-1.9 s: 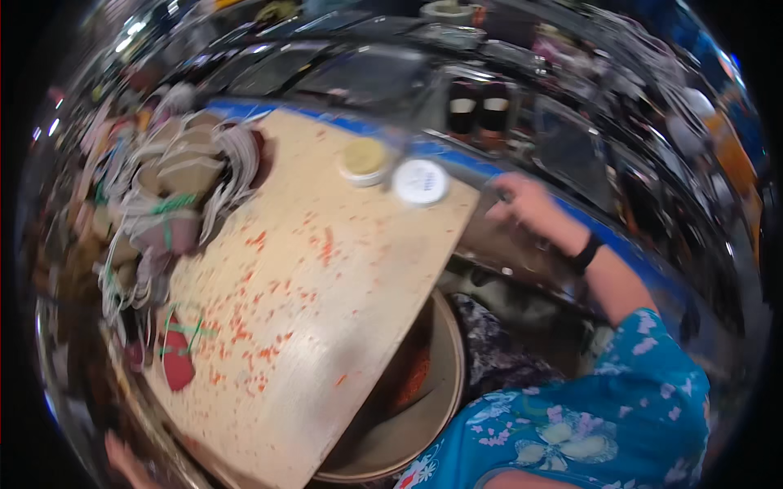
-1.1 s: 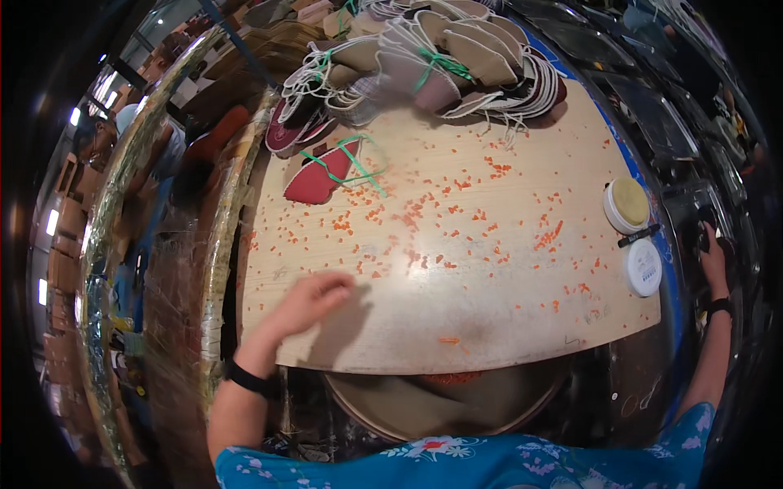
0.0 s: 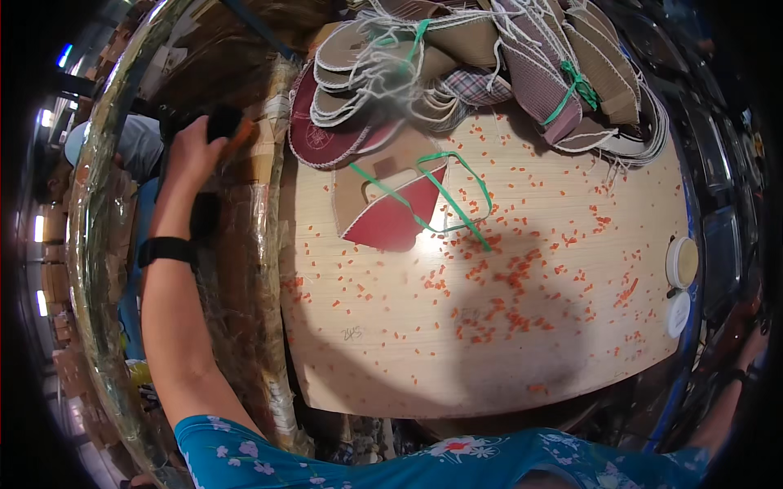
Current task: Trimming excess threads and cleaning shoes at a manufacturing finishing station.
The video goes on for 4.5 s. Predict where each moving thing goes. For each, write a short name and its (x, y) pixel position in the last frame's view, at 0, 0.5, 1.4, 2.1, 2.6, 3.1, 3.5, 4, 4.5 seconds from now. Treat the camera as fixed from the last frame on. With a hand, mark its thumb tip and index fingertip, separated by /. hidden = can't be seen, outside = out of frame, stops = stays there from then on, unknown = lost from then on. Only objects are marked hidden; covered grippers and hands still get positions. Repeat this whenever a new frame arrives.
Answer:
black-handled scissors: hidden hidden (668, 422) (533, 473) (583, 417) (571, 437) (505, 469) (516, 463) (524, 461)
pair of black floral shoes with orange soles: (728, 299) (738, 310) (676, 390) (502, 459) (551, 432) (475, 456) (422, 478) (440, 478) (437, 479)
pair of black shoes with orange soles: (223, 130) (184, 184) (168, 222) (168, 222) (168, 222) hidden hidden hidden hidden
left hand: (221, 112)/(206, 92) (185, 208)/(160, 214) (550, 396)/(539, 357) (467, 460)/(453, 440) (538, 456)/(530, 435) (463, 464)/(463, 455) (417, 474)/(424, 458) (437, 473)/(442, 462) (421, 484)/(433, 470)

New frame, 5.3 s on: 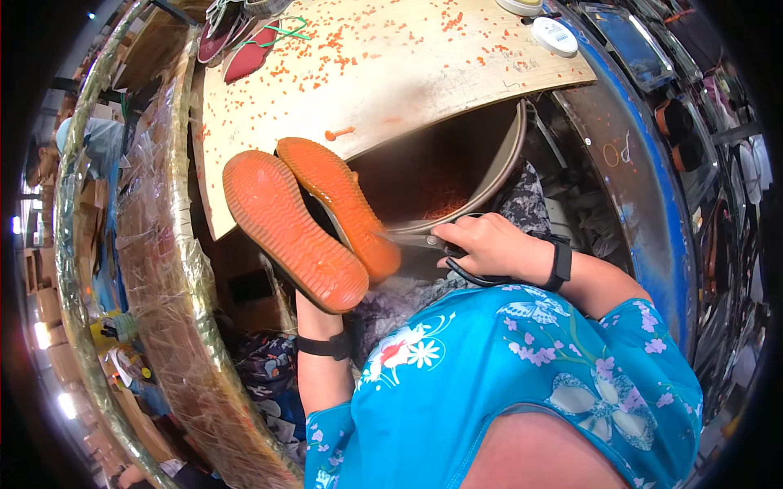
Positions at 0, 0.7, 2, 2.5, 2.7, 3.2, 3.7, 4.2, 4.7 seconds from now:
black-handled scissors: (438, 243) (439, 238) (460, 193) (443, 184) (441, 185) (438, 186) (465, 183) (397, 149) (418, 154)
pair of black floral shoes with orange soles: (313, 224) (321, 218) (352, 197) (356, 197) (356, 197) (356, 196) (354, 190) (355, 195) (357, 198)
left hand: (307, 254)/(325, 239) (309, 216)/(322, 204) (391, 151)/(395, 145) (392, 144)/(389, 144) (391, 143)/(388, 142) (393, 141)/(391, 142) (270, 163)/(269, 173) (331, 224)/(336, 230) (319, 208)/(328, 221)
right hand: (446, 265)/(441, 234) (446, 265)/(440, 233) (463, 209)/(471, 193) (456, 203)/(460, 192) unknown

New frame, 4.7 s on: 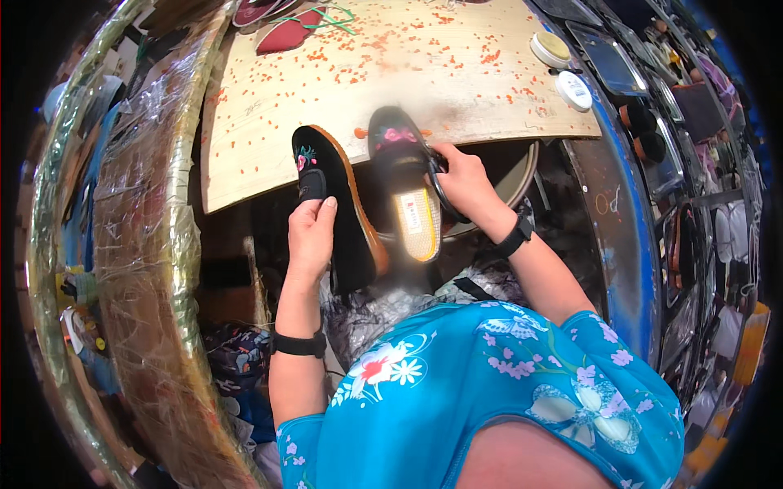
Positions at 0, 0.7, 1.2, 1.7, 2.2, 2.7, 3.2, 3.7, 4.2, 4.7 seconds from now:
black-handled scissors: (438, 169) (456, 165) (464, 169) (486, 138) (629, 86) (669, 95) (356, 283) (456, 207) (423, 211) (422, 216)
pair of black floral shoes with orange soles: (371, 198) (365, 198) (141, 184) (134, 139) (131, 111) (131, 92) stops
pair of black floral shoes with orange soles: (642, 132) (642, 132) (642, 132) (642, 132) (621, 114) (617, 109) (365, 175) (361, 188) (296, 246) (324, 248)
left hand: (332, 200)/(336, 215) (360, 216)/(355, 214) (128, 192)/(137, 189) (170, 54)/(173, 51) (455, 180)/(454, 174) (453, 193)/(450, 178) (343, 212)/(321, 199) (377, 203)/(351, 223) (287, 230)/(319, 229) (325, 229)/(352, 235)
right hand: (429, 172)/(431, 151) (443, 174)/(442, 160) (457, 184)/(451, 169) (474, 146)/(476, 136) (627, 92)/(638, 79) (654, 84)/(673, 78) (386, 283)/(350, 255) (445, 227)/(447, 200) (420, 243)/(416, 199) (417, 239)/(415, 209)

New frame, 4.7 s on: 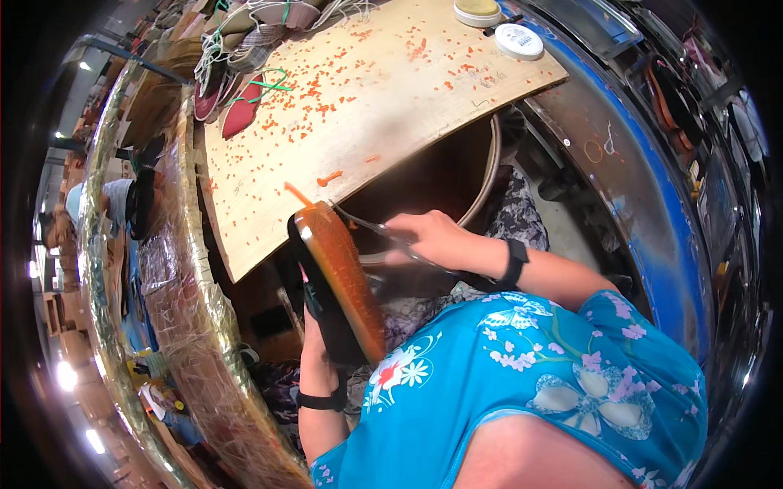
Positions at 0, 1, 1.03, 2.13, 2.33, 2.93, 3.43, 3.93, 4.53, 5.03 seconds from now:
black-handled scissors: (394, 238) (405, 267) (407, 268) (460, 226) (455, 214) (383, 210) (377, 217) (393, 232) (398, 229) (402, 215)
pair of black floral shoes with orange soles: (336, 284) (294, 274) (295, 275) (344, 226) (353, 220) (354, 228) (343, 235) (352, 229) stops
left hand: (314, 276)/(344, 272) (289, 279)/(312, 251) (288, 280)/(310, 251) (352, 235)/(349, 238) (355, 225)/(347, 226) (335, 245)/(327, 250) (335, 239)/(329, 240) (334, 236)/(336, 238) (295, 275)/(297, 277) (344, 251)/(342, 249)
right hand: (393, 262)/(388, 233) (423, 283)/(410, 260) (424, 285)/(412, 262) (455, 250)/(450, 219) (452, 237)/(449, 208) (401, 214)/(399, 203) (381, 231)/(390, 213) (386, 241)/(401, 254) (391, 236)/(401, 256) (411, 216)/(409, 236)

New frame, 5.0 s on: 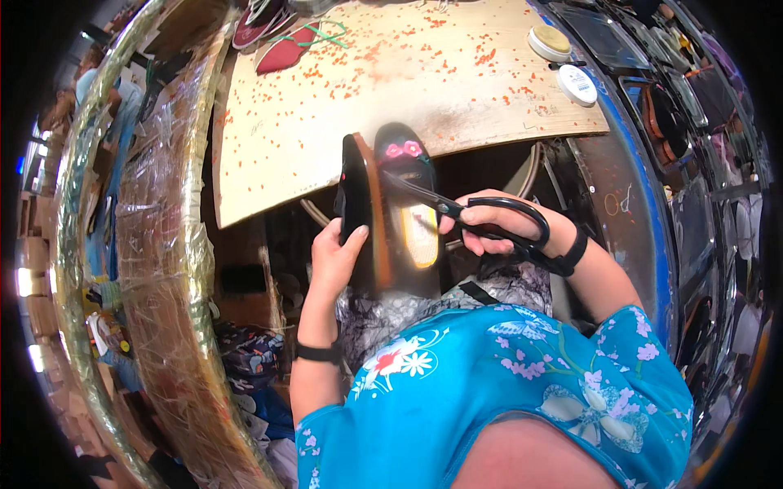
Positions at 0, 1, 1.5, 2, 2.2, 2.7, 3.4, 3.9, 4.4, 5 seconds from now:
black-handled scissors: (455, 210) (462, 197) (458, 147) (642, 102) (669, 106) (666, 97) (644, 79) (386, 278) (475, 165) (456, 176)
pair of black floral shoes with orange soles: (389, 208) (201, 285) (149, 111) (155, 100) (157, 95) (163, 85) stops
pair of black floral shoes with orange soles: (663, 122) (663, 122) (663, 122) (663, 122) (648, 100) (654, 108) (583, 63) (406, 177) (407, 179) (412, 174)
left hand: (368, 227)/(364, 225) (187, 305)/(195, 293) (130, 122)/(135, 125) (335, 82)/(343, 74) (382, 135)/(398, 103) (422, 125)/(406, 90) (432, 191)/(417, 163) (389, 215)/(352, 199) (430, 200)/(392, 198) (402, 213)/(394, 207)
right hand: (467, 214)/(454, 233) (463, 194)/(449, 211) (467, 141)/(441, 164) (640, 109)/(647, 94) (673, 108)/(682, 92) (664, 103)/(673, 89) (616, 76)/(650, 35) (410, 278)/(375, 250) (471, 191)/(475, 153) (451, 206)/(455, 164)

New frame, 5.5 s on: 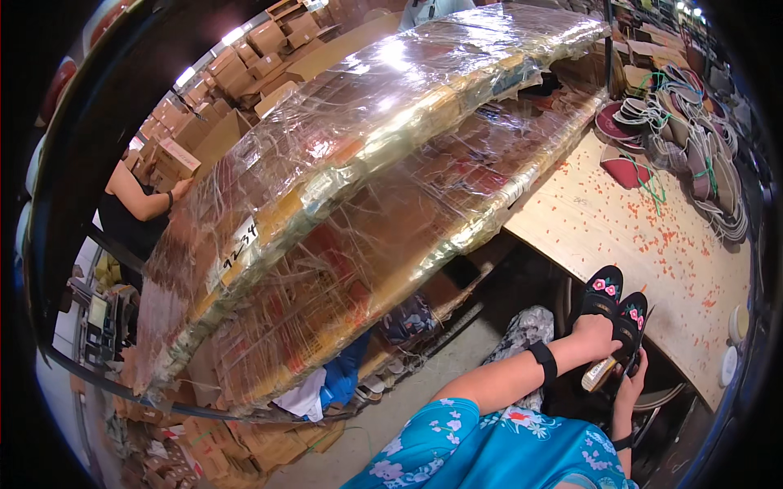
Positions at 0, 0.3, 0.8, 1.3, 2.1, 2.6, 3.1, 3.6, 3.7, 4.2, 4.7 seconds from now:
black-handled scissors: (635, 355) (633, 356) (635, 354) (637, 355) (634, 358) (633, 361) (638, 368) (624, 348) (621, 354) (616, 381) (609, 399)
pair of black floral shoes with orange soles: (612, 325) (608, 323) (609, 322) (612, 319) (607, 322) (607, 323) (579, 300) (562, 336) (562, 339) (569, 349) (573, 325)
left hand: (614, 347)/(599, 338) (598, 341)/(596, 340) (603, 339)/(602, 338) (603, 337)/(602, 339) (600, 339)/(600, 339) (600, 340)/(599, 340) (558, 301)/(569, 299) (535, 332)/(540, 329) (534, 338)/(538, 334) (557, 344)/(558, 351) (557, 310)/(566, 316)
right hand: (619, 367)/(640, 347) (619, 366)/(639, 346) (623, 362)/(641, 340) (624, 364)/(642, 343) (620, 368)/(640, 344) (619, 369)/(638, 347) (632, 369)/(628, 360) (613, 361)/(628, 341) (609, 365)/(623, 348) (603, 389)/(613, 368) (598, 407)/(609, 391)

